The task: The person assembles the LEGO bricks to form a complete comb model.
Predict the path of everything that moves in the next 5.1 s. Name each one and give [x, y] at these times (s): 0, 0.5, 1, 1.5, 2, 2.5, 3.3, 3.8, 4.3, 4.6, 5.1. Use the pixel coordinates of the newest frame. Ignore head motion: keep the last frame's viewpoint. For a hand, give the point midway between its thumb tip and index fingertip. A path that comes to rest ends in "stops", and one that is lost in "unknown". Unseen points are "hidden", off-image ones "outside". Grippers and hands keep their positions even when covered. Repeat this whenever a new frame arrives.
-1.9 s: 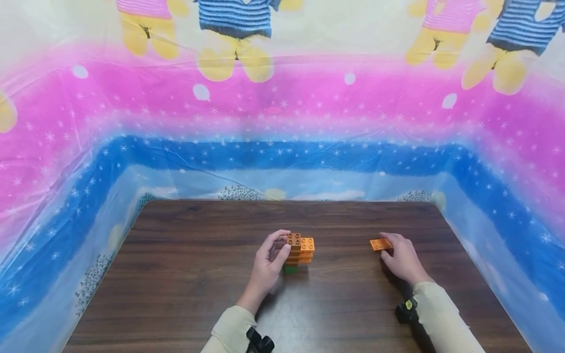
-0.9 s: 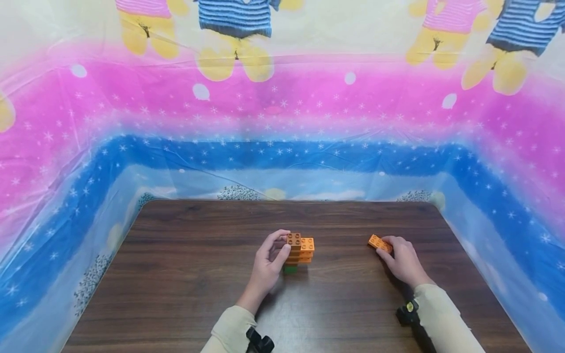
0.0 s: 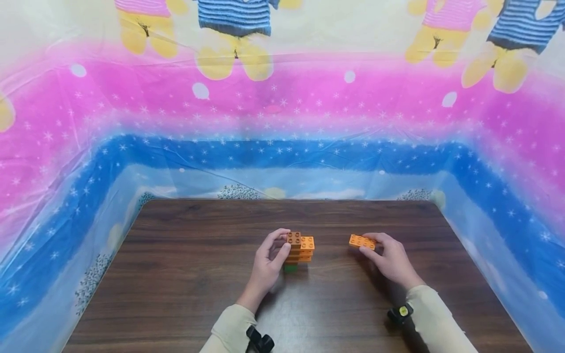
orange 2x4 LEGO brick: [363, 242] [351, 238] [339, 236] [326, 232] [311, 233] [305, 236] stops
right hand: [353, 240] [342, 236] [331, 234] [318, 230] [304, 231] [297, 232] stops

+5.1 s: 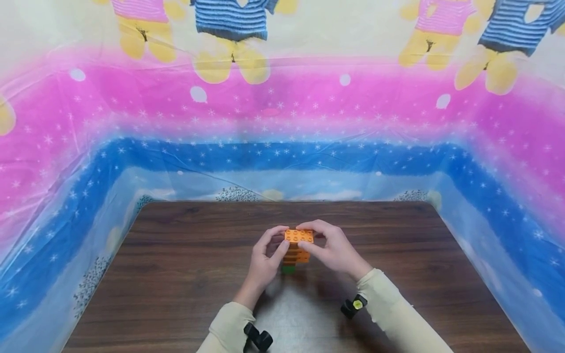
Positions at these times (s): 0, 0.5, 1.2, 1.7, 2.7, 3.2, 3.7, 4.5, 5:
orange 2x4 LEGO brick: [298, 236] [299, 236] [299, 237] [298, 237] [298, 236] [298, 236] [298, 237] [295, 222] [297, 224]
right hand: [291, 233] [292, 234] [292, 234] [292, 234] [290, 235] [290, 240] [292, 246] [298, 234] [299, 233]

